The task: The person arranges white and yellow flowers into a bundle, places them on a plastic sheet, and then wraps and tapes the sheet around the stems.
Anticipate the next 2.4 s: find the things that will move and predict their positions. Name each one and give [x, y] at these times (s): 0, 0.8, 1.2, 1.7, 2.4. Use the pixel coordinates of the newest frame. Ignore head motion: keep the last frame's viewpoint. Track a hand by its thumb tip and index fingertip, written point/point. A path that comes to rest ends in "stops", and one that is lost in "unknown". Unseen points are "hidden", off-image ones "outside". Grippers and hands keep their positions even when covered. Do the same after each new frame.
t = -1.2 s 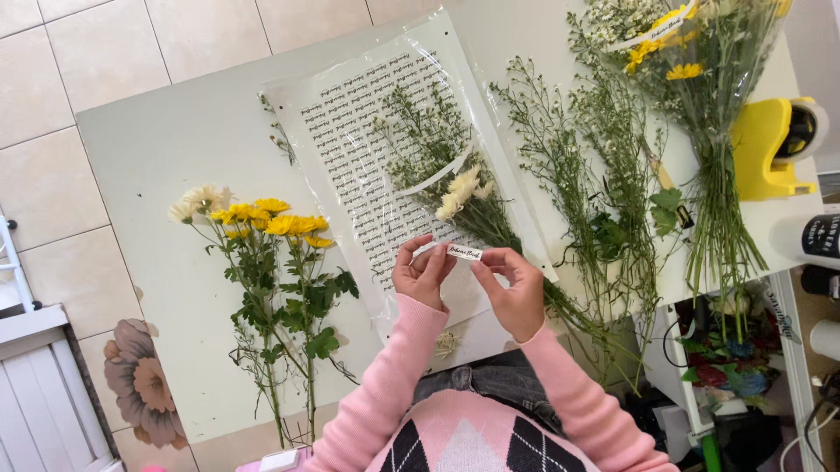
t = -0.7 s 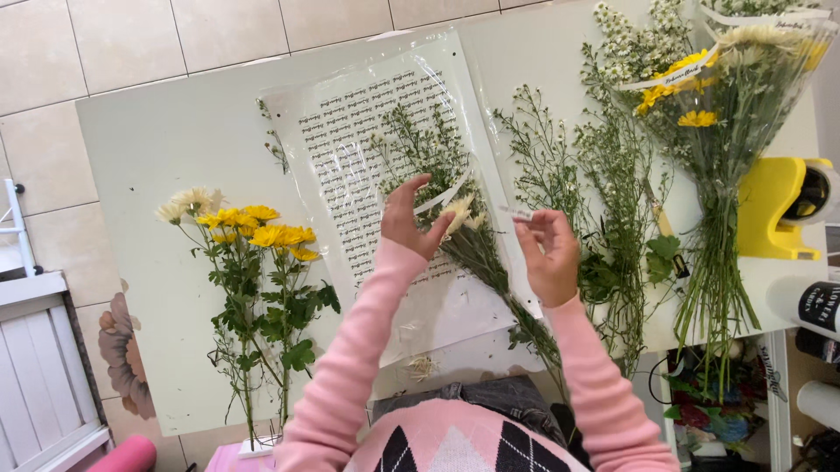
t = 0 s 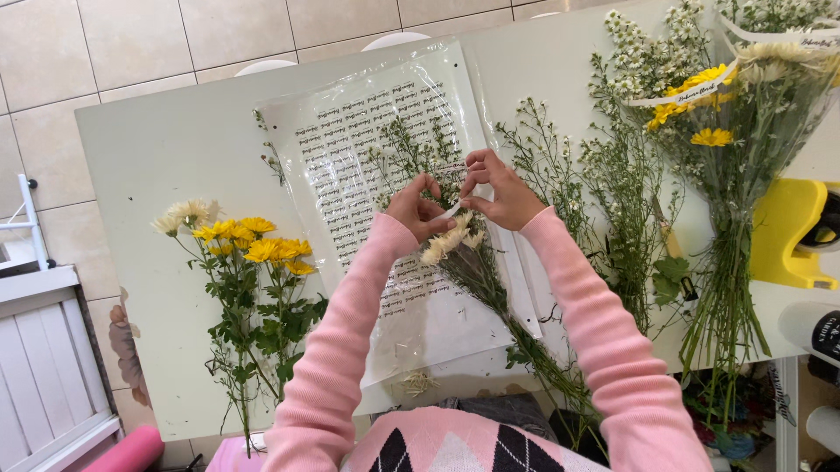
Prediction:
small white printed sticker label: [450, 169] [453, 223] [445, 220] stops
left hand: [454, 229]/[440, 200] [442, 206]/[455, 216] [440, 212]/[453, 213] [444, 230]/[454, 216] [444, 235]/[449, 201]
right hand: [461, 206]/[465, 171] [464, 221]/[465, 223] [456, 217]/[458, 222] stops

